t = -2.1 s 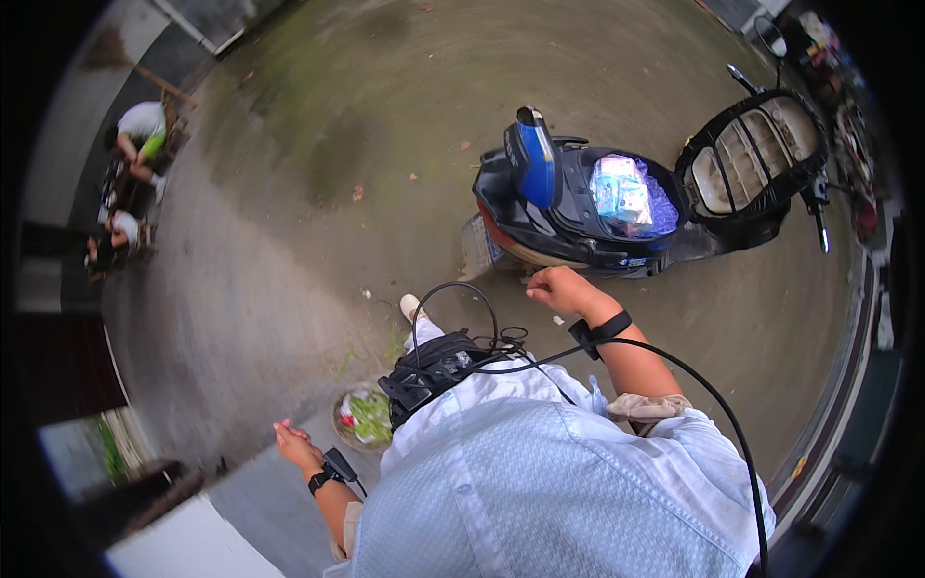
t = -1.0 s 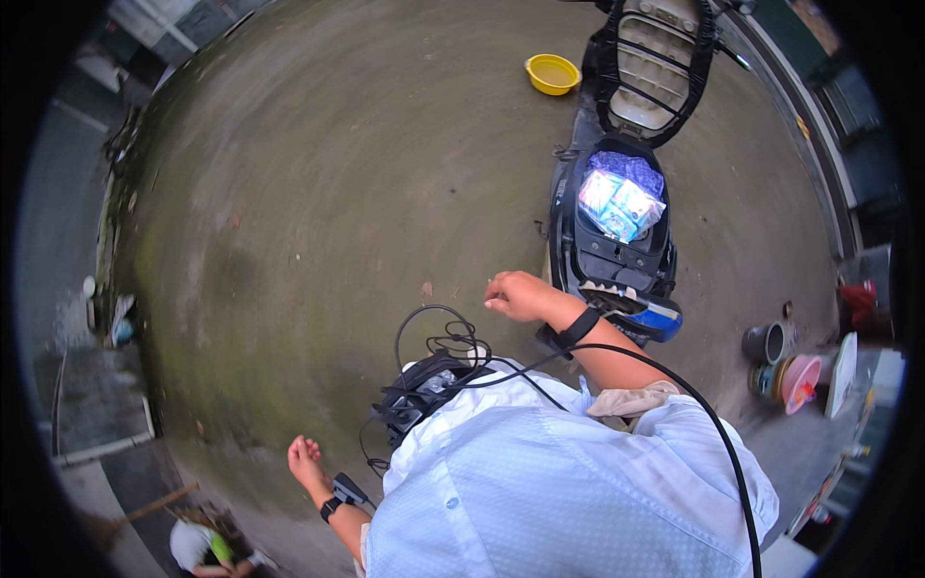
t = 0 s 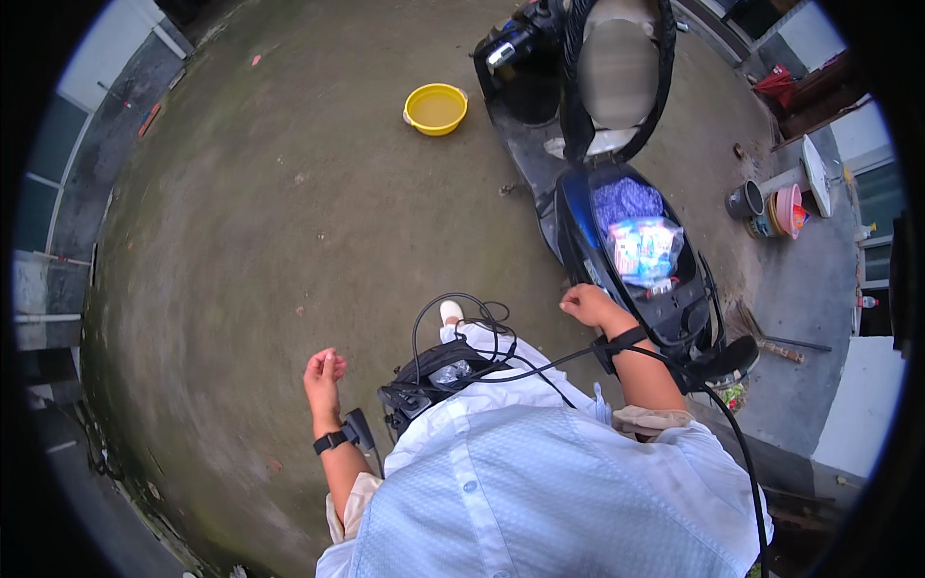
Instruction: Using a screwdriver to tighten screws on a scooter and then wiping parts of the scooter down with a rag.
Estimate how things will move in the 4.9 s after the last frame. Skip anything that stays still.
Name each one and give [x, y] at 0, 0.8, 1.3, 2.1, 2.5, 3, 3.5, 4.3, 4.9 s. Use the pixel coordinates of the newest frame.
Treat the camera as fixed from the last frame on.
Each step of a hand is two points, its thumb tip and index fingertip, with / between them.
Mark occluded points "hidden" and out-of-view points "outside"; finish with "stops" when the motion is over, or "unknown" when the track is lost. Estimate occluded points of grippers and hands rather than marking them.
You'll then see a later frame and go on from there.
grey cleaning rag: hidden [614, 1] [614, 1] outside [394, 37] [380, 340] [462, 435] [672, 364] [679, 342]
left hand: [327, 350]/[331, 348] [243, 159]/[247, 162] [307, 47]/[309, 51] [312, 19]/[312, 23] outside [444, 78]/[447, 83] [550, 156]/[549, 160] [585, 207]/[581, 208] [575, 184]/[568, 183]
right hand: [563, 303]/[567, 302] [460, 135]/[465, 139] [477, 10]/[491, 7] outside [462, 48]/[463, 49] [368, 378]/[392, 372] [460, 476]/[481, 459] [666, 368]/[673, 368] [677, 326]/[692, 334]

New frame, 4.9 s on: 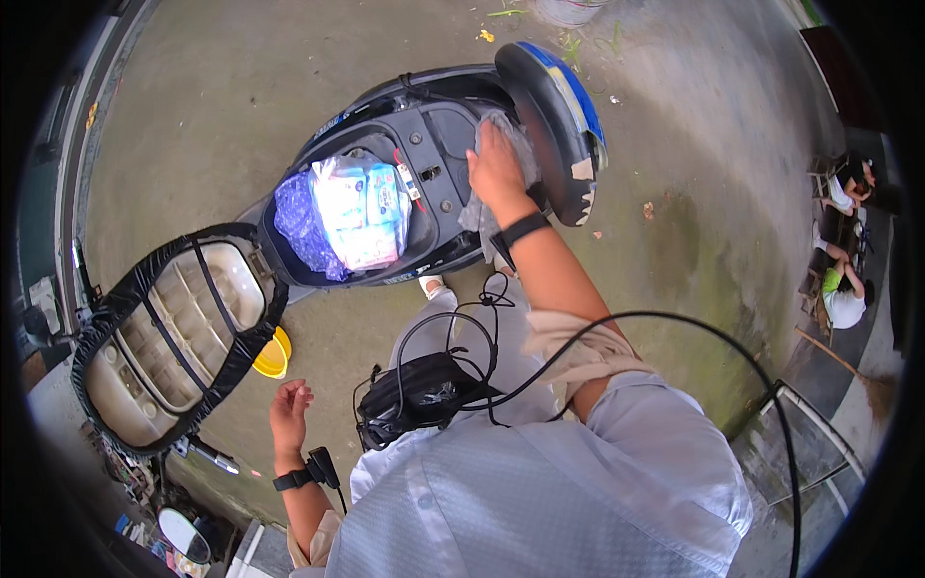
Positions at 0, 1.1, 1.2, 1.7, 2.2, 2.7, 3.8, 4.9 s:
grey cleaning rag: [499, 162] [602, 276] [579, 270] [548, 260] [542, 273] [511, 209] [503, 223] [521, 126]
thin dark piece of cord: hidden hidden hidden hidden [501, 158] [378, 57] hidden hidden
left hand: [302, 385]/[303, 380] [497, 149]/[501, 135] [499, 148]/[503, 135] [505, 152]/[508, 132] [505, 125]/[494, 115] [318, 96]/[279, 84] [327, 238]/[306, 211] [315, 255]/[296, 229]
right hand: [472, 149]/[489, 118] [618, 282]/[619, 258] [604, 280]/[603, 255] [568, 271]/[565, 245] [563, 284]/[562, 258] [520, 190]/[532, 171] [518, 181]/[517, 166] [495, 138]/[507, 118]

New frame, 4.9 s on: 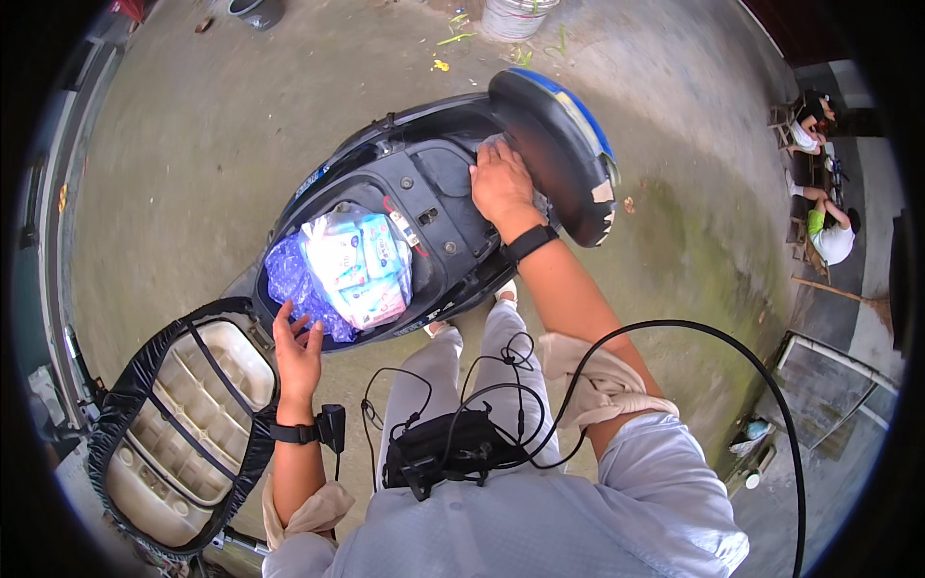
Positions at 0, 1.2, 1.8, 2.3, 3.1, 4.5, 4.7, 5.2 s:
grey cleaning rag: [500, 149] [509, 243] [514, 193] [510, 188] [517, 229] [598, 170] [560, 150] [536, 208]
left hand: [317, 322]/[291, 299] [299, 338]/[271, 316] [303, 331]/[277, 309] [295, 358]/[270, 338] [296, 358]/[272, 337] [530, 141]/[456, 110] [525, 146]/[459, 116] [538, 146]/[467, 118]
right hand: [477, 166]/[484, 143] [524, 219]/[519, 198] [516, 215]/[516, 188] [508, 197]/[511, 164] [511, 239]/[519, 209] [607, 181]/[604, 158] [560, 164]/[557, 139] [510, 228]/[497, 191]

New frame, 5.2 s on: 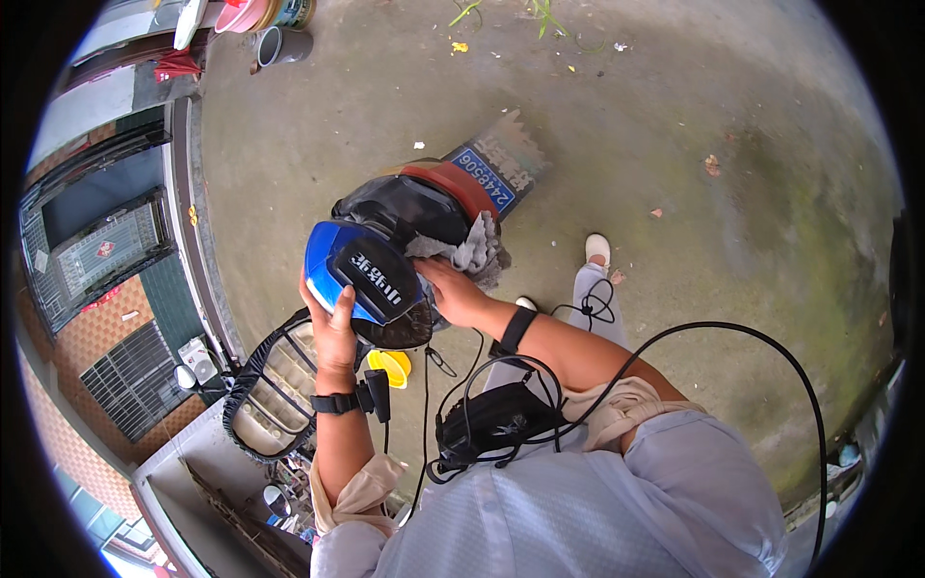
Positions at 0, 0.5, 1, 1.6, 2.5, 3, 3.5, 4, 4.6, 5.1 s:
grey cleaning rag: [468, 253] [448, 262] [443, 221] [454, 242] [459, 167] [408, 158] [445, 182] [403, 174] [375, 183] [403, 157]
left hand: [345, 279]/[317, 257] [353, 279]/[317, 255] [355, 280]/[316, 255] [343, 284]/[314, 261] [353, 319]/[313, 297] [357, 304]/[314, 272] [359, 299]/[314, 268] [376, 306]/[326, 274] [399, 346]/[352, 311] [367, 327]/[331, 303]
right hand: [433, 282]/[413, 254] [405, 235]/[393, 244] [392, 215]/[386, 225] [433, 274]/[423, 249] [442, 194]/[429, 185] [420, 185]/[408, 183] [476, 195]/[458, 189] [422, 172]/[411, 180] [377, 203]/[373, 213] [399, 169]/[402, 178]

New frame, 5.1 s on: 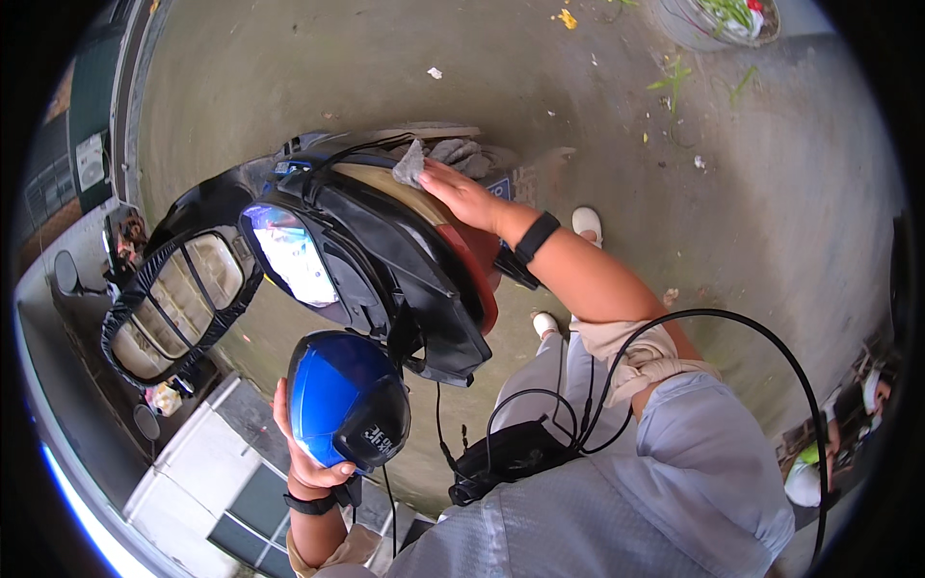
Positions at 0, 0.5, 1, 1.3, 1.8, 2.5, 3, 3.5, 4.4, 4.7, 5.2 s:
grey cleaning rag: [438, 159] [519, 289] [479, 330] [532, 347] [507, 365] [502, 360] [506, 294] [482, 304] [446, 308] [368, 288] [371, 296]
left hand: [355, 468]/[282, 369] [320, 440]/[266, 359] [296, 346]/[300, 325] [355, 337]/[334, 316] [354, 307]/[352, 301] [331, 289]/[336, 286] [408, 398]/[413, 390] [428, 409]/[431, 399] [363, 399]/[366, 386] [358, 408]/[361, 396] [359, 405]/[361, 393]
right hand: [425, 180]/[417, 180] [484, 318]/[474, 304] [480, 330]/[486, 313] [523, 352]/[530, 336] [502, 370]/[504, 353] [501, 367]/[508, 350] [520, 294]/[518, 280] [449, 320]/[457, 310] [444, 315]/[456, 289] [380, 292]/[386, 275] [362, 303]/[367, 299]

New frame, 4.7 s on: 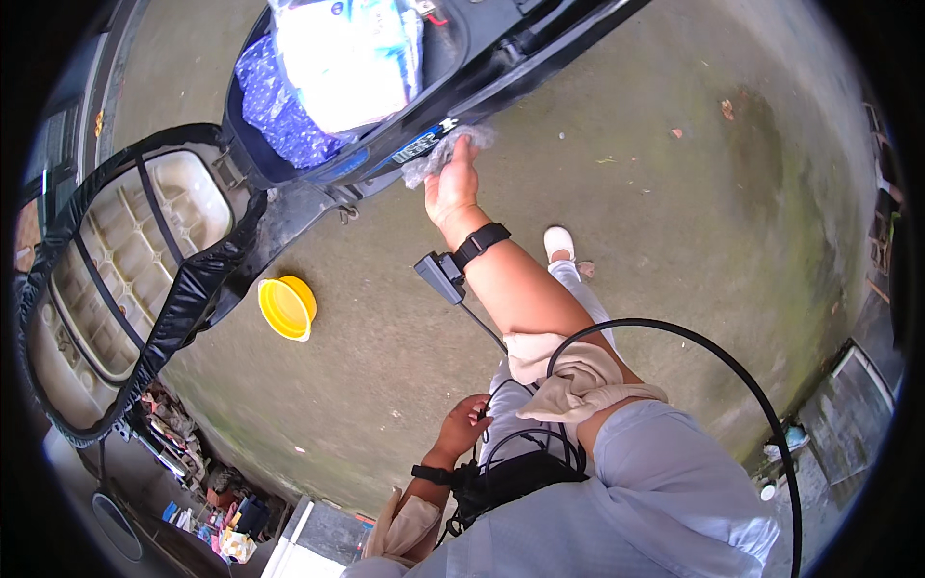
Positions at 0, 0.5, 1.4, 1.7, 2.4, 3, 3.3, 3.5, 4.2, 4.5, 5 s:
grey cleaning rag: [445, 152] [463, 119] [348, 174] [420, 135] [342, 165] [330, 162] [338, 161] [369, 154] [339, 156] [373, 149] [379, 168]
left hand: [491, 416]/[488, 394] [491, 410]/[484, 391] [533, 410]/[521, 394] [538, 404]/[527, 388] [551, 387]/[554, 379] [552, 383]/[557, 380] [555, 382]/[560, 379] [559, 374]/[564, 372] [561, 377]/[564, 377] stops
right hand: [470, 130]/[464, 128] [448, 151]/[456, 135] [368, 173]/[344, 175] [438, 147]/[404, 157] [364, 168]/[343, 162] [339, 164]/[329, 161] [353, 160]/[344, 153] [378, 157]/[366, 153] [351, 162]/[340, 152] [393, 157]/[383, 147] [391, 170]/[372, 164]

